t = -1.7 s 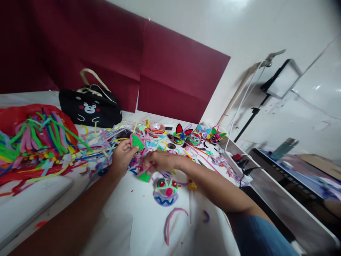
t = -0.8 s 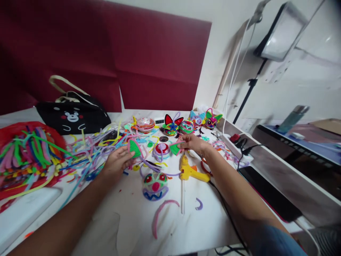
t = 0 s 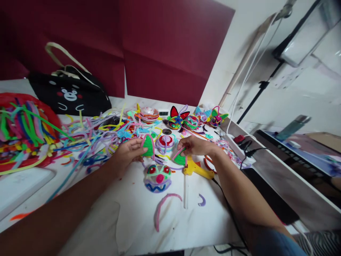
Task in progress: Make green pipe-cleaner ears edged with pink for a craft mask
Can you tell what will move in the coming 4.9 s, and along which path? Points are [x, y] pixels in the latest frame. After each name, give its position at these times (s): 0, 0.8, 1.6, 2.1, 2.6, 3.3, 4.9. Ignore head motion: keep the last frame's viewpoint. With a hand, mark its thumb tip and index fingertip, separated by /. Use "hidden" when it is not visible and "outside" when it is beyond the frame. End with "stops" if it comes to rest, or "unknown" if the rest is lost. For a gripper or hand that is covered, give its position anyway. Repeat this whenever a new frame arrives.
green ear with pink edge: [148, 146] [143, 145] [141, 150] hidden hidden [143, 151] hidden
clear half-ball with pipe-cleaner face: [158, 178] [158, 178] [156, 176] [197, 130] [198, 130] [232, 113] [207, 120]
half-ball with red and pastel rings: [166, 143] [166, 143] [166, 143] [165, 139] [166, 139] [158, 119] [175, 129]
left hand: [150, 149]/[148, 143] [145, 146]/[140, 138] [142, 144]/[139, 137] [168, 147]/[162, 128] [172, 148]/[165, 128] [168, 122]/[157, 107] [184, 143]/[173, 113]
right hand: [183, 156]/[179, 151] [182, 147]/[179, 143] [163, 191]/[150, 162] [202, 142]/[199, 114] [203, 142]/[201, 112] [236, 125]/[243, 96] [216, 131]/[205, 106]

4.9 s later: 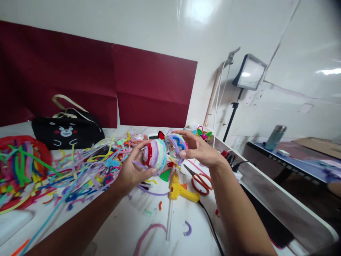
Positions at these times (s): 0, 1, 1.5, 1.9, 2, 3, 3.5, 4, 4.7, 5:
clear half-ball with pipe-cleaner face: [176, 146] [155, 190] stops
half-ball with red and pastel rings: [154, 155] [125, 164] [126, 166] [127, 166] [127, 167] [127, 167] [127, 167] [127, 167] [129, 169] [137, 163]
finished mask ball with red and black ears: [161, 137] [157, 142] [160, 145] [163, 147] [162, 147] [163, 148] stops
left hand: [158, 169]/[150, 142] [130, 171]/[123, 156] [131, 174]/[124, 158] unknown
right hand: [179, 156]/[173, 135] [161, 144]/[159, 137] unknown

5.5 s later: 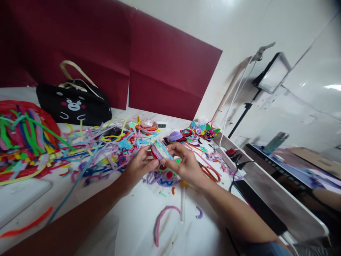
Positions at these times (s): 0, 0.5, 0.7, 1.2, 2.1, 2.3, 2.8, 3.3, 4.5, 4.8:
clear half-ball with pipe-cleaner face: [167, 176] [167, 176] [167, 176] [167, 176] [168, 171] [170, 163] [174, 152] [166, 164] [165, 165] [168, 160]
half-ball with red and pastel rings: [161, 154] [159, 155] [158, 155] [152, 150] [151, 149] [151, 149] [153, 152] [154, 156] [154, 155] [156, 159]
left hand: [158, 159]/[156, 147] [156, 160]/[158, 147] [150, 153]/[158, 148] [144, 147]/[154, 142] [144, 147]/[150, 140] [145, 147]/[150, 140] [148, 150]/[150, 143] [151, 157]/[156, 145] [153, 157]/[159, 145] [158, 171]/[160, 145]
right hand: [162, 162]/[166, 154] [162, 167]/[162, 157] [179, 152]/[178, 149] [182, 168]/[176, 160] [173, 181]/[163, 158] [176, 173]/[167, 150] [182, 161]/[179, 143] [174, 173]/[168, 159] [171, 174]/[164, 159] [173, 171]/[170, 150]

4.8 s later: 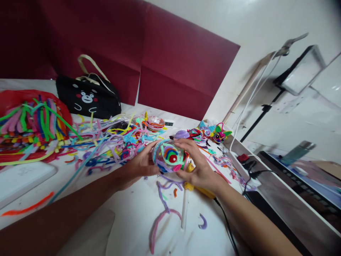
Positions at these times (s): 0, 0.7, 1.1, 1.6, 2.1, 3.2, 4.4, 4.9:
clear half-ball with pipe-cleaner face: [172, 158] [171, 163] [169, 154] [170, 154] [172, 156] [194, 139] [180, 154] [179, 156]
left hand: [160, 168]/[165, 141] [161, 173]/[166, 140] [163, 168]/[160, 135] [165, 166]/[157, 136] [168, 171]/[160, 139] [165, 164]/[163, 142] [165, 172]/[162, 143] [167, 171]/[164, 144]
right hand: [176, 170]/[175, 146] [177, 172]/[172, 156] [175, 164]/[184, 137] [169, 171]/[175, 143] [169, 167]/[175, 146] [208, 133]/[190, 135] [185, 156]/[177, 142] [172, 172]/[175, 142]

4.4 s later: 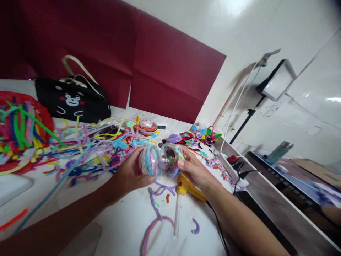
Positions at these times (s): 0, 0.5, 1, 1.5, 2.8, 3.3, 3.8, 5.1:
clear half-ball with pipe-cleaner face: [172, 160] [170, 162] [168, 165] [167, 165] [168, 169] [168, 169] [168, 169] [167, 176]
half-ball with red and pastel rings: [150, 161] [152, 163] [151, 164] [150, 164] [148, 169] [148, 169] [149, 168] [148, 175]
left hand: [156, 178]/[154, 148] [159, 177]/[155, 150] [161, 178]/[158, 151] [160, 179]/[158, 150] [154, 190]/[153, 149] [156, 191]/[154, 149] [157, 189]/[155, 149] [155, 197]/[159, 154]
right hand: [176, 162]/[169, 147] [163, 178]/[167, 147] [161, 183]/[164, 150] [161, 186]/[163, 150] [160, 192]/[165, 151] [159, 196]/[165, 151] [161, 191]/[164, 152] [160, 202]/[162, 156]

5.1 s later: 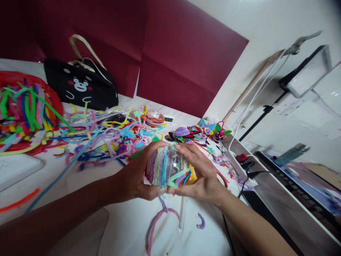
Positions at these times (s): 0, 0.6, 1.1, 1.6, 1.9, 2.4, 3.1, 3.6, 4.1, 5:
clear half-ball with pipe-cleaner face: [179, 170] [178, 173] [177, 166] [174, 159] [173, 154] [173, 151] [170, 146] [203, 132] [211, 130] [228, 130]
half-ball with red and pastel rings: [157, 167] [157, 170] [157, 159] [157, 150] [157, 146] [156, 145] [153, 145] [188, 129] [195, 130] [205, 123]
left hand: [164, 190]/[169, 146] [159, 193]/[171, 151] [161, 174]/[161, 146] unknown
right hand: [169, 196]/[174, 147] [168, 196]/[179, 154] [166, 189]/[178, 147] [159, 180]/[172, 136] [159, 171]/[171, 134] [160, 165]/[172, 133] [165, 169]/[173, 131] [200, 149]/[206, 117] [209, 148]/[215, 118] [218, 154]/[241, 110]

